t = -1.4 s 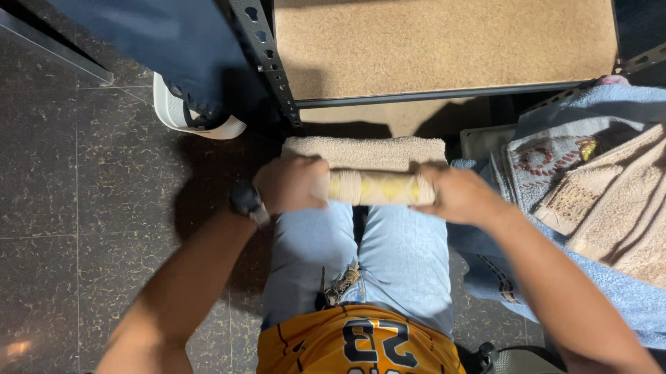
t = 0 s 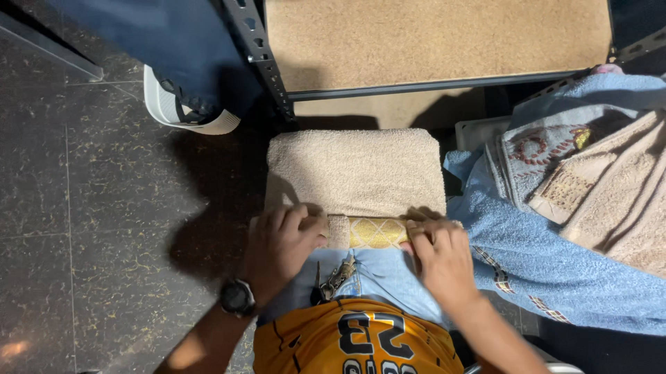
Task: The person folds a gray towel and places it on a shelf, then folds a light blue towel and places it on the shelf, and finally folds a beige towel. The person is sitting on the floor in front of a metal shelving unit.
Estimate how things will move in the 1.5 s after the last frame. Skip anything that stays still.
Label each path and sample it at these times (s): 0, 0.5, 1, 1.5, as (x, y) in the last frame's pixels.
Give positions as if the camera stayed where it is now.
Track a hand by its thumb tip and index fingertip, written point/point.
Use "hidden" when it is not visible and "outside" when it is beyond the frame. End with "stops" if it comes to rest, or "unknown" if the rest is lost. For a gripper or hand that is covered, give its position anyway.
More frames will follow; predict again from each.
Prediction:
beige towel with yellow patterned band: (356, 190) (356, 181) (357, 172) (354, 174)
left hand: (319, 241)/(322, 224) (339, 247)/(326, 212) (330, 199)/(309, 186) (333, 218)/(314, 200)
right hand: (405, 253)/(413, 232) (390, 252)/(408, 211) (402, 199)/(412, 195) (390, 229)/(408, 200)

